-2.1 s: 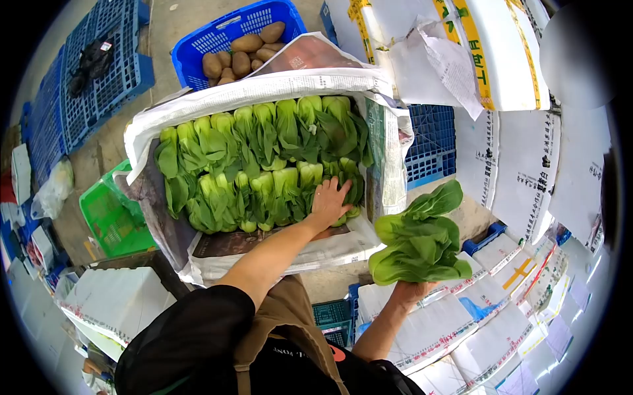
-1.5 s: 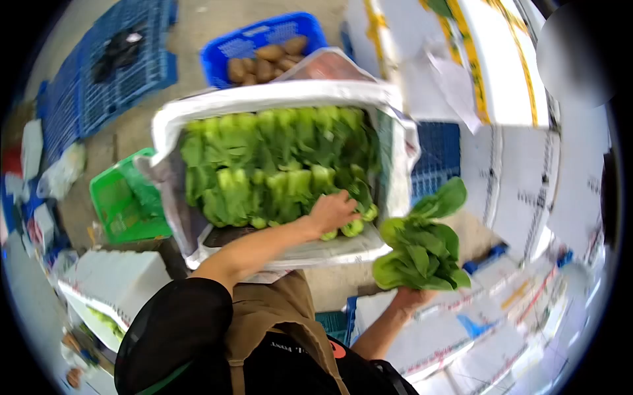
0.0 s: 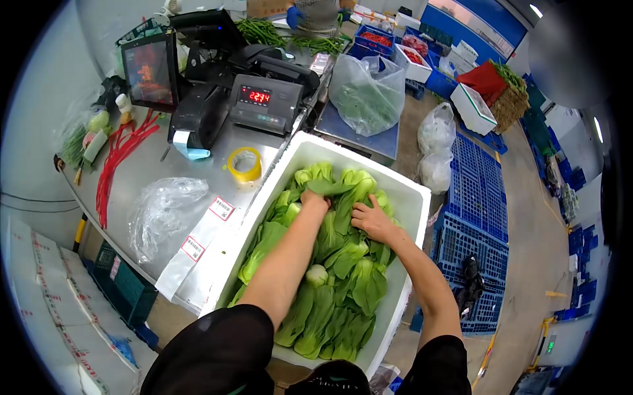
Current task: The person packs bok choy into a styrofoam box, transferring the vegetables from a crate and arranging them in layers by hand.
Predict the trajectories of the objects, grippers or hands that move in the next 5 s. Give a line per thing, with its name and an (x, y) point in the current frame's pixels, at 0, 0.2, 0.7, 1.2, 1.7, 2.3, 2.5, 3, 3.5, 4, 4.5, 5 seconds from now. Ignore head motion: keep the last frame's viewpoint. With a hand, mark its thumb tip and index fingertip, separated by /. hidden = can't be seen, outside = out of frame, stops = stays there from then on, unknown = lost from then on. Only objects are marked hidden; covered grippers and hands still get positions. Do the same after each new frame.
bunch of bok choy: (356, 197) (360, 200) (373, 201) (381, 215) (383, 218) hidden hidden hidden hidden hidden hidden hidden
bunch of bok choy: hidden hidden hidden hidden hidden outside outside outside outside outside outside (416, 365)
bunch of bok choy: hidden hidden hidden hidden hidden outside outside outside outside outside outside (469, 342)
left hand: (312, 181)/(318, 186) (317, 189)/(314, 194) (367, 199)/(358, 182) (370, 204)/(372, 197) (369, 217)/(375, 198) (374, 207)/(374, 188) (428, 351)/(430, 336) outside outside outside outside (380, 358)/(432, 348)
right hand: (363, 224)/(356, 224) (372, 241)/(365, 234) (377, 205)/(392, 203) (393, 222)/(401, 215) (377, 221)/(392, 211) (414, 385)/(425, 383) outside outside outside outside outside (456, 368)/(467, 360)

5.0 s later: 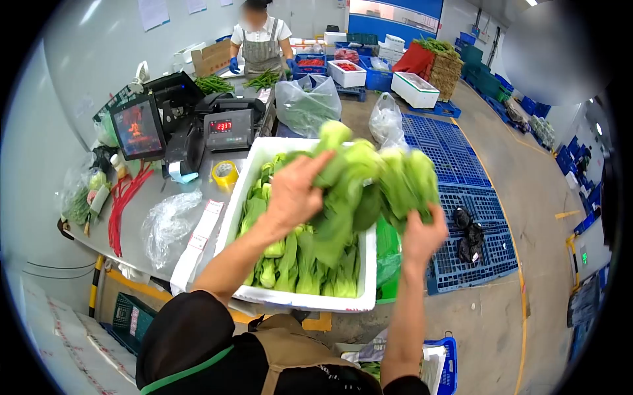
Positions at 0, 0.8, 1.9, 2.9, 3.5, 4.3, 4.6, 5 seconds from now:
bunch of bok choy: (342, 183) (277, 161) (269, 171) stops
bunch of bok choy: (408, 186) (330, 167) (336, 169) stops
left hand: (312, 183)/(330, 151) (273, 148)/(267, 141) (285, 160)/(278, 148) (398, 254)/(400, 247) outside/(412, 393) outside/(400, 394) stops
right hand: (414, 212)/(422, 203) (334, 168)/(348, 160) (328, 164)/(346, 150) (420, 366)/(433, 369) outside stops

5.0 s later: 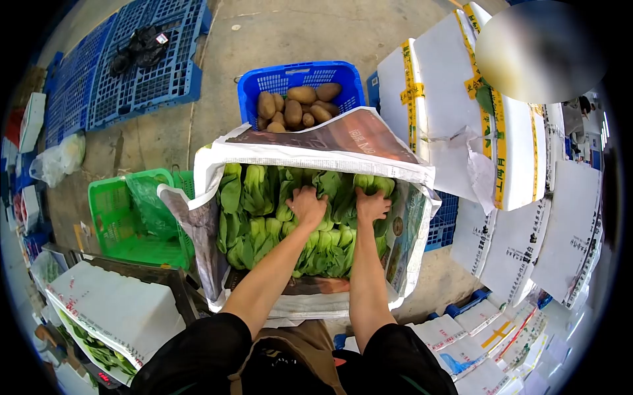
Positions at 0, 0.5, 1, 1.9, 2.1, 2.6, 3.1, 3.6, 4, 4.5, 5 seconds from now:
bunch of bok choy: (309, 195) (313, 196) (315, 212) hidden (106, 390) (110, 366) (108, 353) (108, 344) stops
bunch of bok choy: (372, 194) (372, 195) (372, 200) (82, 356) (86, 372) (96, 350) (97, 343) (86, 321) stops
left hand: (326, 198)/(313, 193) (323, 197)/(310, 196) (322, 217)/(308, 208) unknown
right hand: (356, 189)/(380, 192) (357, 195)/(382, 193) (363, 201)/(376, 200) (81, 379)/(68, 368) (82, 385)/(76, 377) (103, 367)/(94, 360) (98, 356)/(84, 350) (84, 336)/(68, 323) (89, 335)/(74, 326) (84, 352)/(70, 342) (227, 211)/(261, 184)

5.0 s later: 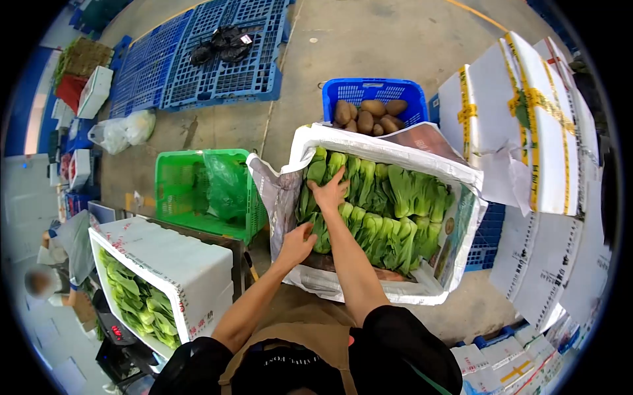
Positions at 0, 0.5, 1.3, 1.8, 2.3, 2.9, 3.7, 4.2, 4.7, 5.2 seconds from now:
bunch of bok choy: (324, 176) (325, 173) (402, 270) (405, 272) (399, 272) (423, 256) (128, 293) (144, 290) (147, 282) (147, 282)
bunch of bok choy: (404, 192) (404, 192) (404, 192) (418, 197) (419, 196) (388, 181) (176, 335) (157, 353) (165, 341) hidden
left hand: (313, 233)/(309, 225) (325, 219)/(318, 214) (411, 191)/(394, 170) (429, 189)/(410, 175) (426, 187)/(419, 177) (373, 189)/(361, 180) (167, 334)/(167, 330) (162, 348)/(146, 337) (180, 341)/(171, 329) (176, 344)/(163, 330)
right hand: (311, 185)/(344, 167) (310, 181)/(333, 158) (406, 270)/(413, 254) (408, 277)/(418, 264) (399, 280)/(410, 266) (422, 267)/(431, 253) (121, 317)/(107, 292) (146, 312)/(133, 298) (158, 304)/(140, 303) (147, 327)/(132, 323)

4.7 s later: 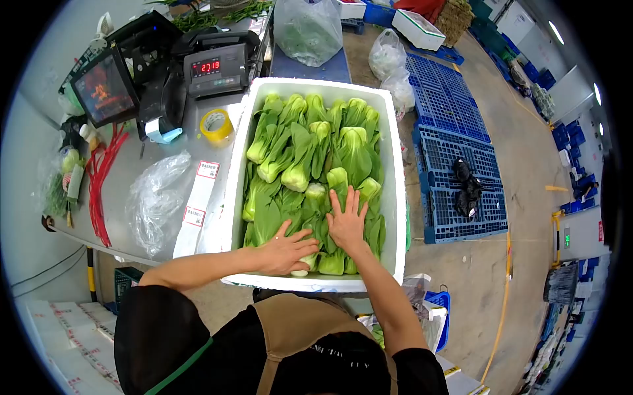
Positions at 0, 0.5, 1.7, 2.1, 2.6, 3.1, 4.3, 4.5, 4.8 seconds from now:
bunch of bok choy: (297, 239) hidden hidden hidden (307, 250) stops
bunch of bok choy: hidden hidden (372, 356) (372, 360) (439, 354) (364, 268) (302, 209) (327, 211) (327, 221)
bunch of bok choy: hidden hidden (364, 370) (365, 369) (435, 358) (423, 231) (368, 242) (364, 250) (364, 250)
left hand: (309, 267)/(317, 249) (316, 273)/(328, 249) (372, 360)/(385, 352) (369, 365)/(379, 353) (434, 364)/(450, 347) (385, 282)/(385, 236) (320, 237)/(326, 231) (312, 249)/(322, 246) (337, 239)/(359, 220)
right hand: (330, 214)/(334, 189) (361, 253)/(376, 239) (361, 367)/(377, 374) (365, 367)/(376, 372) (430, 368)/(445, 361) (445, 258)/(439, 221) (352, 197)/(349, 193) (379, 198)/(379, 183) (361, 236)/(379, 206)

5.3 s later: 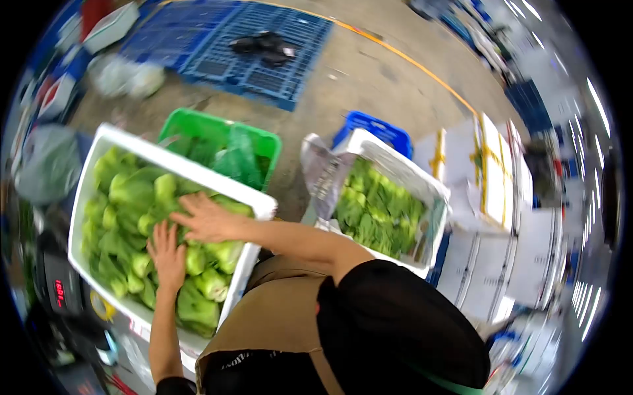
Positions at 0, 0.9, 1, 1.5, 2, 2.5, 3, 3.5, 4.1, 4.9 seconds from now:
bunch of bok choy: (351, 209) (349, 203) (348, 204) (346, 203) (382, 176) (181, 222) (156, 233) (172, 209) hidden hidden
left hand: (183, 246)/(173, 225) (346, 205)/(329, 196) (345, 205)/(326, 199) (343, 204)/(335, 206) (379, 183)/(364, 168) (190, 245)/(172, 252) (138, 230)/(119, 227) (157, 222)/(147, 211) (374, 189)/(366, 179) (364, 173)/(354, 163)
right hand: (187, 236)/(177, 214) (344, 209)/(360, 205) (347, 207)/(359, 206) (351, 208)/(351, 207) (385, 185)/(384, 188) (202, 219)/(195, 197) (162, 218)/(152, 187) (182, 238)/(169, 217) (370, 215)/(385, 206) (338, 206)/(345, 206)

